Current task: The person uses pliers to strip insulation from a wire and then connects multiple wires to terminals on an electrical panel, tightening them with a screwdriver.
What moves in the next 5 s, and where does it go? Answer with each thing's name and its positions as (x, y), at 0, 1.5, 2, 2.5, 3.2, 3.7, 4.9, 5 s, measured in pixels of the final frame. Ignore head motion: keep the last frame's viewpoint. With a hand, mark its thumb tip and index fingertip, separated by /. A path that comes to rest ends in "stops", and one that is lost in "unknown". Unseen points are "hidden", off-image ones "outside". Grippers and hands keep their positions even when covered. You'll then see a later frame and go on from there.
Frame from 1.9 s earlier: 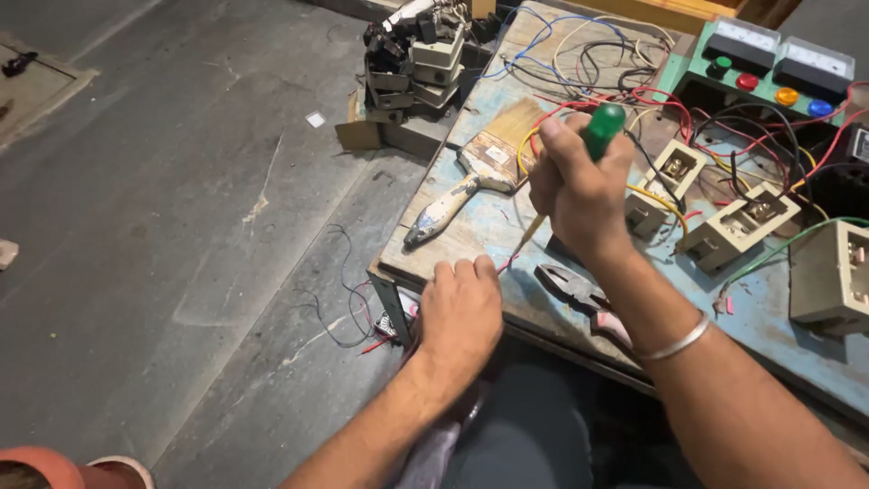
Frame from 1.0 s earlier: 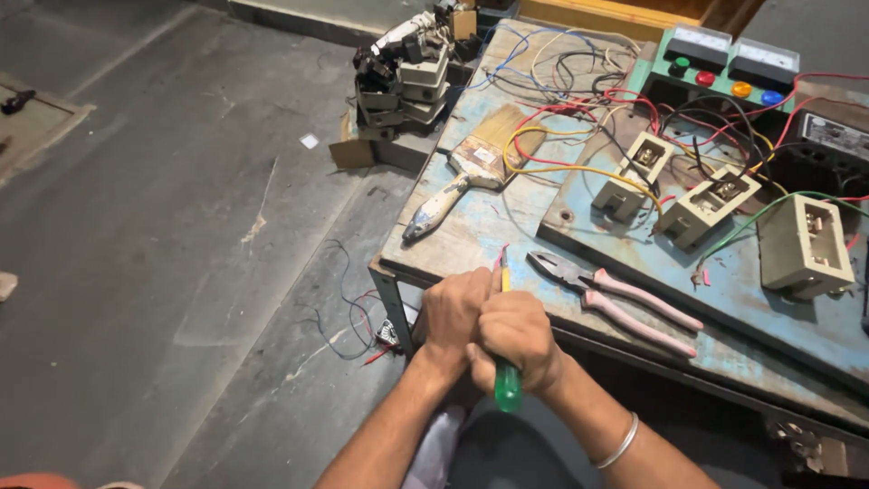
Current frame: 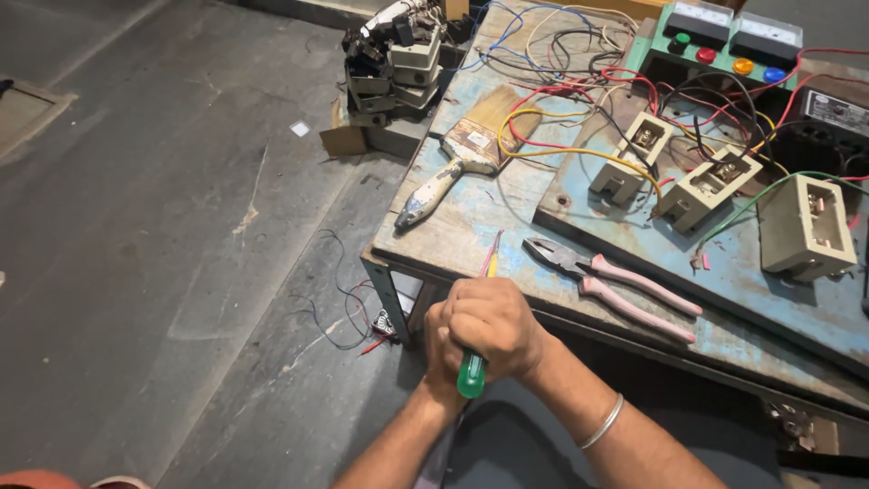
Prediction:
green-handled screwdriver: (482, 315) (524, 314) (491, 315) (513, 329) (502, 323) (455, 310) (409, 289) (408, 291)
pink wire: (485, 268) (476, 283) (479, 278) (467, 291) (471, 285) (482, 236) (462, 277) (462, 282)
left hand: (497, 329)/(485, 324) (474, 293)/(469, 307) (477, 327)/(476, 309) (466, 305)/(464, 304) (469, 301)/(463, 292) (444, 324)/(462, 330) (472, 322)/(461, 310) (473, 323)/(462, 310)
right hand: (444, 332)/(473, 336) (499, 337)/(518, 341) (448, 320)/(469, 333) (473, 343)/(495, 354) (470, 341)/(495, 345) (418, 318)/(441, 330) (373, 319)/(380, 302) (374, 323)/(382, 304)

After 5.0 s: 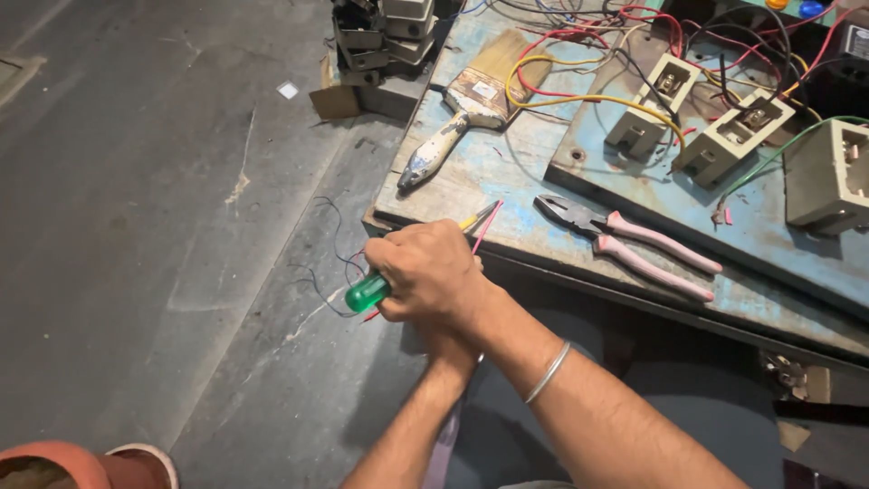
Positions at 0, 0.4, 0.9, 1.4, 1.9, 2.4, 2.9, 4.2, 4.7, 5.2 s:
green-handled screwdriver: (422, 255) (517, 223) (608, 263) (566, 63) (540, 56) stops
pink wire: (478, 243) (454, 299) (459, 259) (469, 213) (507, 186) (563, 225) (577, 217) (636, 212) (644, 212) (649, 209)
pink-handled pliers: (611, 234) (611, 234) (611, 234) (611, 234) (611, 234) (611, 234) (627, 228) (678, 256) (674, 258) (681, 258)
left hand: (490, 286)/(478, 272) (462, 329)/(444, 313) (456, 277)/(450, 266) (460, 232)/(454, 208) (495, 204)/(491, 174) (549, 243)/(554, 212) (592, 233)/(595, 229) (651, 238)/(645, 222) (663, 238)/(660, 224) (665, 235)/(663, 226)
right hand: (387, 290)/(395, 271) (450, 289)/(463, 274) (582, 297)/(607, 298) (512, 81)/(546, 58) (575, 90)/(576, 81) (610, 165)/(597, 168) (625, 213)/(627, 196) (659, 313)/(648, 265) (659, 318)/(641, 263) (665, 314)/(656, 277)

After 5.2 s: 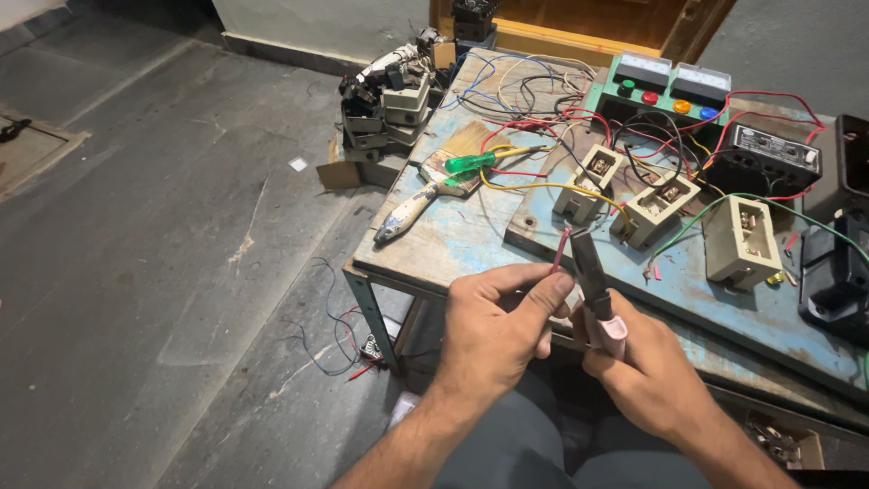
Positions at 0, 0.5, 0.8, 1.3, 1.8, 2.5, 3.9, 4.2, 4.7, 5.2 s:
pink wire: (557, 264) (554, 263) (555, 265) (512, 244) (526, 261) (554, 331) (528, 264) (525, 274) (528, 298) (569, 312)
pink-handled pliers: (603, 311) (600, 310) (601, 313) (572, 341) (553, 340) (615, 366) (578, 344) (574, 349) (566, 390) (553, 375)
left hand: (566, 282)/(572, 278) (564, 280)/(571, 275) (565, 280)/(572, 277) (504, 237)/(506, 252) (516, 270)/(533, 282) (543, 284)/(547, 285) (519, 271)/(515, 275) (515, 275)/(510, 276) (516, 295)/(523, 301) (523, 271)/(539, 271)
right hand: (594, 360)/(587, 328) (590, 362)/(582, 323) (588, 364)/(585, 333) (621, 428)/(565, 400) (577, 414)/(536, 394) (603, 418)/(613, 395) (565, 407)/(565, 380) (556, 397)/(567, 371) (625, 460)/(581, 447) (617, 429)/(568, 432)

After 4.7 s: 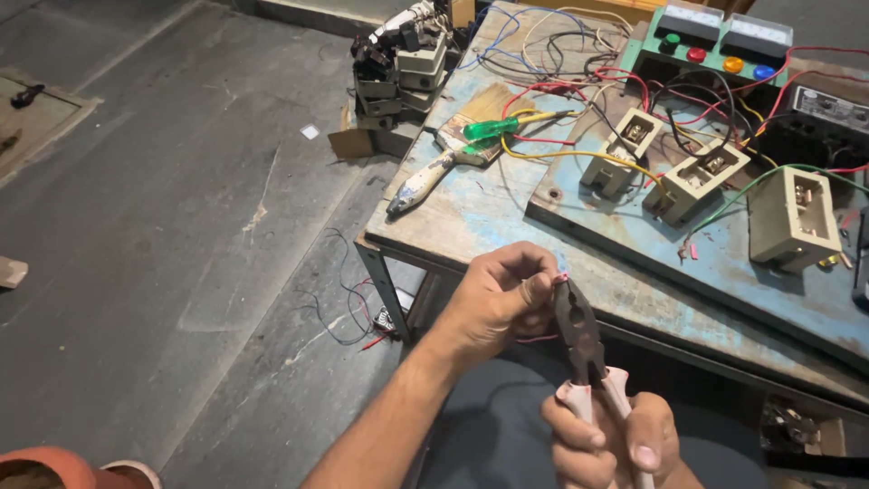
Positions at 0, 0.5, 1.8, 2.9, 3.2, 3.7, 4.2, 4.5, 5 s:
pink wire: (555, 281) (601, 299) (573, 355) (608, 249) (574, 340) (588, 333) (602, 291) (565, 239) (570, 314)
pink-handled pliers: (591, 379) (580, 365) (684, 294) (630, 347) (627, 341) (625, 358) (608, 404) (620, 372) (620, 355)
left hand: (543, 278)/(549, 284) (552, 253)/(569, 252) (583, 242)/(600, 252) (591, 270)/(582, 261) (581, 273)/(574, 273) (593, 276)/(588, 277) (592, 281)/(579, 290) (553, 246)/(562, 233) (573, 266)/(581, 265)
right hand: (653, 457)/(604, 439) (650, 428)/(595, 427) (680, 317)/(704, 263) (614, 404)/(593, 371) (606, 386)/(593, 331) (602, 402)/(581, 357) (590, 460)/(574, 397) (595, 432)/(577, 357) (591, 406)/(585, 320)

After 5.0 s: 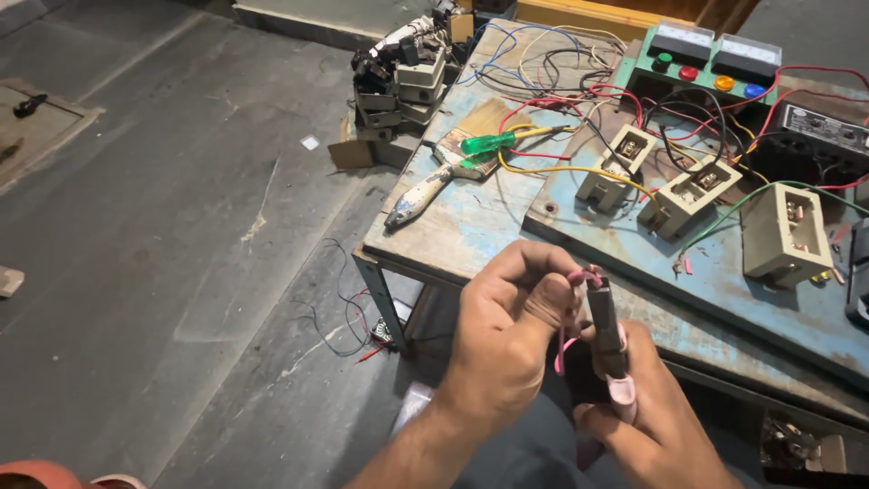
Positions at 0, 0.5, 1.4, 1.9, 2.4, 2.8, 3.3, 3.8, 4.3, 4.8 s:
pink wire: (563, 326) (570, 307) (562, 326) (564, 278) (563, 330) (582, 295) (599, 337) (592, 337) (577, 362) (624, 339)
pink-handled pliers: (615, 367) (643, 360) (658, 333) (613, 341) (649, 361) (640, 374) (681, 408) (697, 398) (693, 378) (725, 373)
left hand: (566, 279)/(574, 277) (563, 285)/(570, 255) (568, 255)/(567, 255) (549, 252)/(553, 251) (573, 283)/(563, 284) (589, 306)/(563, 312) (591, 345)/(576, 341) (593, 346)/(565, 347) (583, 314)/(578, 314) (615, 350)/(606, 328)
right hand: (587, 418)/(581, 331) (623, 402)/(630, 334) (654, 375)/(673, 316) (605, 383)/(621, 338) (632, 418)/(645, 371) (625, 435)/(622, 382) (682, 459)/(664, 386) (712, 443)/(704, 348) (698, 434)/(686, 362) (706, 410)/(713, 336)

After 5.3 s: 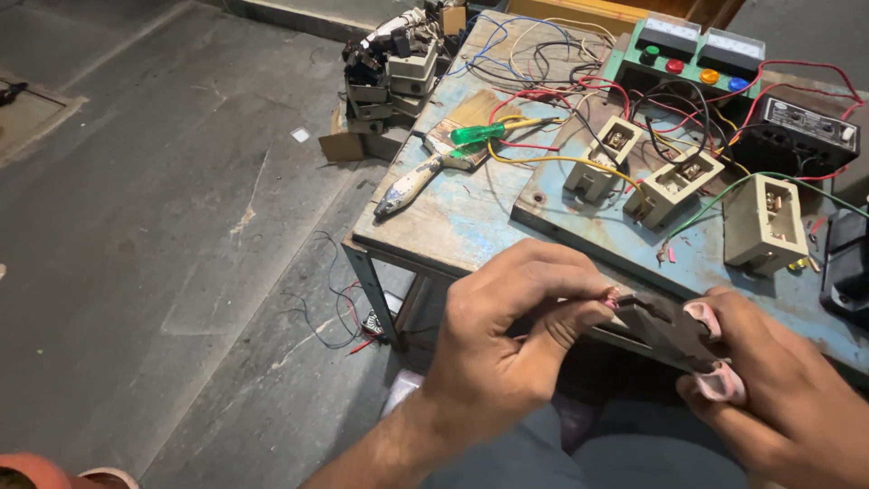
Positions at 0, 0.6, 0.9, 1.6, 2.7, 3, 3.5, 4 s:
pink wire: (610, 302) (621, 291) (611, 288) (608, 281) (617, 291) (616, 293) (619, 289) (614, 299)
pink-handled pliers: (699, 349) (708, 341) (693, 343) (759, 306) (713, 354) (721, 353) stops
left hand: (604, 312)/(598, 292) (605, 293)/(613, 280) (590, 293)/(601, 288) (597, 290)/(593, 279) (606, 299)/(609, 287) (610, 296)/(606, 291) (610, 292)/(606, 288) (604, 299)/(602, 296)
right hand: (687, 388)/(693, 308) (703, 375)/(714, 302) (691, 393)/(706, 321) (762, 352)/(769, 310) (692, 380)/(713, 324) (713, 376)/(726, 315) (711, 382)/(725, 322) (715, 384)/(725, 317)

